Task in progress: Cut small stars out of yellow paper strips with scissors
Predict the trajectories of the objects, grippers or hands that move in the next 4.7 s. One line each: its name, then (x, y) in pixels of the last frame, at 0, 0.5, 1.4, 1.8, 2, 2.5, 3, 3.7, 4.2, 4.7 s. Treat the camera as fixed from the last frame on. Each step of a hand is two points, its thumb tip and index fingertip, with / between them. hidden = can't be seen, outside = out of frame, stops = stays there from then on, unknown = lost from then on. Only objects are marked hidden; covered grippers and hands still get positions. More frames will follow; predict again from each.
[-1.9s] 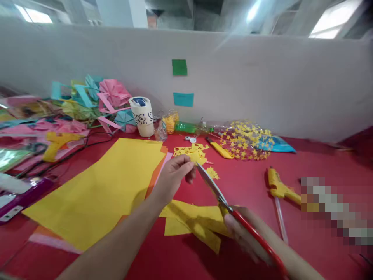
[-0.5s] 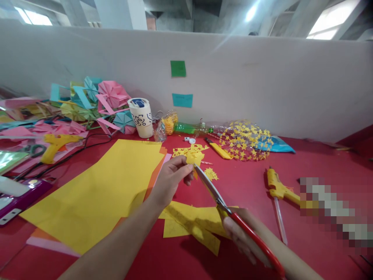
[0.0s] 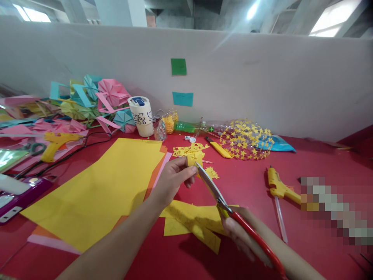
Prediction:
right hand: (219, 216)/(232, 234) (215, 216)/(231, 233) (217, 215)/(238, 229) (219, 215)/(234, 231) (218, 211)/(237, 228) (219, 213)/(236, 231) (220, 218)/(219, 235) (218, 220)/(233, 234) (217, 217)/(236, 235) (222, 214)/(232, 234)

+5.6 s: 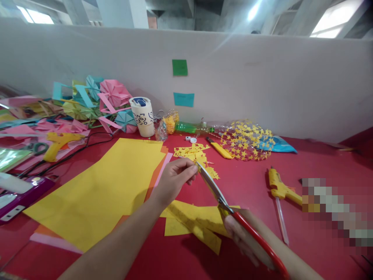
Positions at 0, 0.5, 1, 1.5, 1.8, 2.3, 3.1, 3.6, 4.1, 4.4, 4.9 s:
red-handled scissors: (226, 206) (226, 206) (226, 205) (239, 185) (243, 181) stops
cut-up yellow paper strip: (197, 166) (197, 170) (196, 170) (193, 184) (202, 192) (209, 190) (199, 156) (198, 154) (197, 146) stops
left hand: (196, 166)/(196, 176) (197, 166)/(198, 176) (196, 166)/(197, 177) (199, 166)/(198, 175) (205, 177)/(201, 184) (211, 176)/(204, 179) (191, 155)/(189, 150) (186, 161)/(186, 164) (181, 147)/(186, 143) (192, 158)/(192, 158) (197, 162)/(195, 163)
right hand: (217, 218)/(230, 237) (219, 214)/(230, 234) (219, 215)/(237, 230) (234, 191)/(240, 212) (236, 185)/(240, 203) (236, 184)/(241, 201) (238, 182)/(239, 200) stops

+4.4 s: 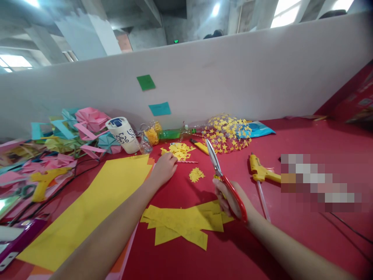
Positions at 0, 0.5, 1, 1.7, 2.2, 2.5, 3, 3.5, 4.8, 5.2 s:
red-handled scissors: (220, 175) (220, 174) (221, 174) (220, 176) (216, 179) (212, 183) (210, 192) (208, 199) stops
long yellow paper strip: (182, 229) (182, 229) (184, 230) (181, 220) (179, 219) (178, 222) (162, 192) (159, 198) stops
left hand: (177, 164)/(178, 163) (182, 166)/(180, 167) (189, 231)/(189, 209) (195, 214)/(194, 211) (196, 197)/(194, 200) (200, 202)/(200, 202) (173, 172)/(173, 179) (174, 174)/(173, 178) stops
right hand: (213, 179)/(219, 195) (212, 179)/(218, 195) (213, 180)/(219, 195) (212, 181)/(218, 195) (205, 194)/(216, 199) (202, 201)/(211, 206) (204, 208)/(216, 210) (201, 213)/(217, 217) (201, 209)/(213, 226) (202, 209)/(216, 225)

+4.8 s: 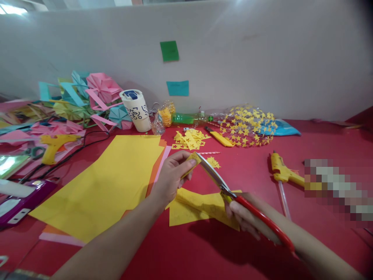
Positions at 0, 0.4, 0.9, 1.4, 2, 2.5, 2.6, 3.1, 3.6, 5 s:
long yellow paper strip: (180, 180) (179, 181) (178, 180) (178, 180) (178, 179) (181, 186) (181, 186) (192, 191) (195, 191) (179, 159)
left hand: (196, 160)/(194, 164) (196, 160)/(194, 164) (196, 160)/(193, 163) (195, 160)/(191, 163) (196, 161)/(192, 163) (193, 158)/(191, 167) (193, 158)/(190, 169) (194, 160)/(191, 172) (195, 159)/(190, 171) (201, 163)/(208, 176)
right hand: (229, 200)/(234, 219) (228, 201)/(235, 218) (223, 200)/(238, 218) (224, 199)/(239, 216) (223, 202)/(242, 216) (223, 204)/(238, 218) (224, 203)/(238, 220) (227, 203)/(240, 224) (220, 202)/(231, 224) (224, 194)/(236, 215)

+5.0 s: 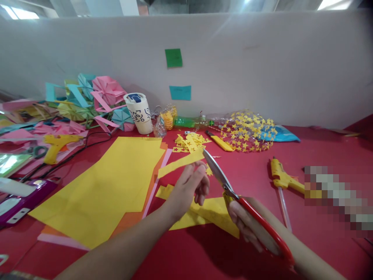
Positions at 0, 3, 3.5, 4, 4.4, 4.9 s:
red-handled scissors: (231, 194) hidden (230, 199) (227, 201) (223, 203) (223, 203)
long yellow paper strip: (181, 163) (170, 145) (171, 145) (175, 156) (163, 163) (151, 167)
left hand: (202, 167)/(209, 180) (191, 160)/(194, 173) (191, 160)/(192, 174) (194, 160)/(197, 175) (197, 163)/(200, 179) (198, 163)/(201, 177)

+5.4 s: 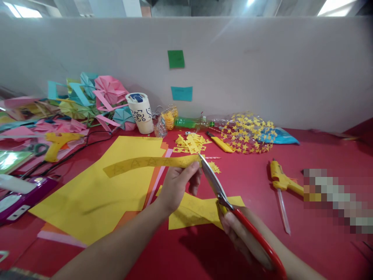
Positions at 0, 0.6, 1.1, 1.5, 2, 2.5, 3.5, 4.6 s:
long yellow paper strip: (152, 162) (183, 136) (192, 143) (194, 146) (195, 149) stops
left hand: (198, 163)/(200, 177) (190, 157)/(190, 168) (188, 156)/(186, 166) (191, 156)/(191, 166) (193, 158)/(192, 168) (193, 158)/(191, 169) (191, 159)/(190, 171) (195, 161)/(194, 173)

